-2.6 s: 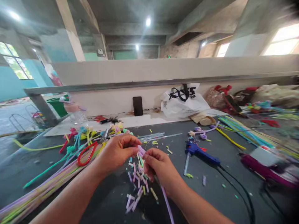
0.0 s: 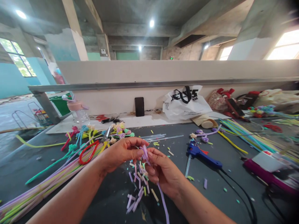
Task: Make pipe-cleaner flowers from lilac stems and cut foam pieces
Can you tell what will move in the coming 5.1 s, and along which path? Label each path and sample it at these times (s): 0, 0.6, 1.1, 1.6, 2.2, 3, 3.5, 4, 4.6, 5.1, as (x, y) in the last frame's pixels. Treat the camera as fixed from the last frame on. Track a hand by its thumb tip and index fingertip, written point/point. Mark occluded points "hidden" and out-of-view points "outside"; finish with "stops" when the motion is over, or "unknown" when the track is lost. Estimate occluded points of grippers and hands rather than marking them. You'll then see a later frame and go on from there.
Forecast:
lilac pipe-cleaner flower with long stem: (158, 184) (157, 181) (158, 177) (158, 174) (157, 175) (155, 174) (159, 178) (157, 180) (156, 177) (158, 181)
left hand: (146, 152)/(149, 147) (147, 152)/(146, 152) (151, 150)/(149, 143) (150, 151)/(151, 149) (149, 152)/(152, 149) (148, 152)/(150, 148) (144, 144)/(151, 147) (148, 150)/(150, 154) (147, 153)/(150, 147) (148, 159)/(153, 149)
right hand: (149, 154)/(150, 155) (149, 152)/(149, 154) (149, 150)/(151, 151) (151, 149)/(152, 151) (151, 149)/(151, 154) (150, 151)/(149, 153) (154, 149)/(148, 152) (151, 151)/(147, 156) (150, 151)/(149, 155) (153, 151)/(150, 155)

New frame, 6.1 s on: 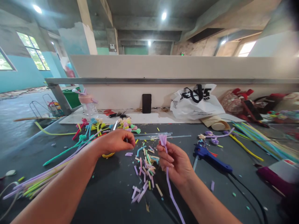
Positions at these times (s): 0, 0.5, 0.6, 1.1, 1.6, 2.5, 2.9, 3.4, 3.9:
lilac pipe-cleaner flower with long stem: (167, 174) (167, 174) (167, 175) (165, 176) (168, 178) (164, 170) (158, 168) (154, 168) (133, 176)
short lilac foam piece: (129, 154) (136, 151) (138, 151) (146, 148) hidden hidden hidden hidden hidden
left hand: (133, 147)/(134, 148) (129, 155)/(130, 157) (132, 154)/(132, 155) (147, 145)/(145, 146) (150, 142)/(151, 143) (160, 151)/(160, 152) (155, 146)/(154, 148) (156, 146)/(154, 152) (153, 152)/(155, 157)
right hand: (166, 143)/(165, 145) (163, 145)/(161, 151) (163, 146)/(160, 152) (162, 147)/(159, 151) (165, 148)/(159, 153) (160, 146)/(168, 146) (155, 147)/(158, 150) (157, 150)/(161, 141) (159, 150)/(159, 142)

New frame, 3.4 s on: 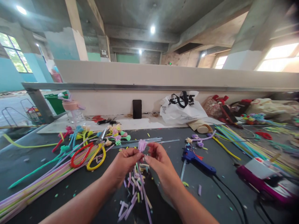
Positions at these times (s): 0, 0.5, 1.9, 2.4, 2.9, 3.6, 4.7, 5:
lilac pipe-cleaner flower with long stem: (141, 177) (119, 188) (110, 204) (110, 204) (110, 204) (137, 163) (144, 156) (124, 181)
left hand: (143, 153)/(142, 160) (141, 160)/(143, 165) (142, 163)/(145, 160) (142, 162)/(145, 163) (142, 162)/(144, 164) (144, 163)/(147, 161) (141, 158)/(142, 162) (142, 154)/(140, 163)
right hand: (144, 158)/(148, 148) (146, 158)/(147, 149) (148, 160)/(148, 157) (146, 161)/(148, 158) (146, 162)/(148, 160) (149, 159)/(152, 159) (146, 155)/(148, 153) (155, 144)/(149, 145)

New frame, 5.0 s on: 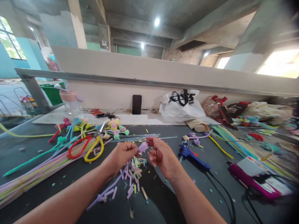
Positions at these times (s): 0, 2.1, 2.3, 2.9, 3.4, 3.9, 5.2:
lilac pipe-cleaner flower with long stem: (122, 173) (135, 165) (134, 161) (133, 160) (133, 162) (132, 163) (129, 173)
blue hot glue gun: (192, 157) (179, 138) (157, 145) (155, 150) (155, 151) (153, 152) (167, 144)
left hand: (141, 148)/(138, 157) (135, 143)/(133, 148) (133, 141)/(131, 148) (132, 140)/(132, 146) (132, 140)/(132, 146) (132, 139)/(130, 146) (132, 142)/(131, 149)
right hand: (155, 139)/(148, 140) (166, 141)/(162, 141) (149, 147)/(148, 150) (144, 154)/(148, 157) (143, 153)/(147, 163) (143, 155)/(146, 163) (166, 152)/(167, 147)

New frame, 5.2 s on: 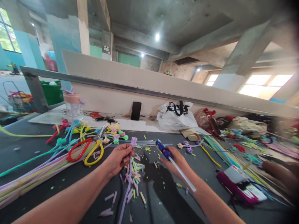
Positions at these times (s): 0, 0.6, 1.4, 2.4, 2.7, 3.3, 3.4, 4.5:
lilac pipe-cleaner flower with long stem: (129, 177) (127, 182) (128, 173) (130, 178) (129, 180) (125, 181) (123, 183) (114, 178)
blue hot glue gun: (165, 151) (169, 157) (179, 172) stops
left hand: (133, 147)/(132, 154) (133, 149)/(131, 154) (135, 150)/(133, 155) (139, 153)/(137, 158) (141, 155)/(137, 162) (142, 158)/(139, 164) (142, 159)/(139, 164) (136, 153)/(131, 157)

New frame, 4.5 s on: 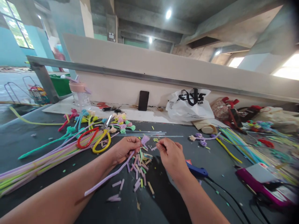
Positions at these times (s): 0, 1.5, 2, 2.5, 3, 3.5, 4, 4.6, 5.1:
lilac pipe-cleaner flower with long stem: (121, 168) (122, 174) (121, 175) (126, 172) (132, 174) (130, 174) (128, 175) (125, 172) (137, 172)
left hand: (143, 145)/(139, 148) (145, 145)/(142, 149) (145, 145)/(142, 148) (147, 146)/(144, 150) (149, 148)/(145, 152) (151, 151)/(148, 155) (151, 153)/(148, 157) (149, 151)/(146, 153) (143, 141)/(141, 143)
right hand: (159, 145)/(159, 149) (149, 155)/(147, 157) (152, 155)/(148, 156) (150, 150)/(150, 152) (159, 147)/(158, 150) (157, 149)/(156, 151) (157, 150)/(156, 151) (159, 146)/(158, 145) (157, 147)/(157, 145)

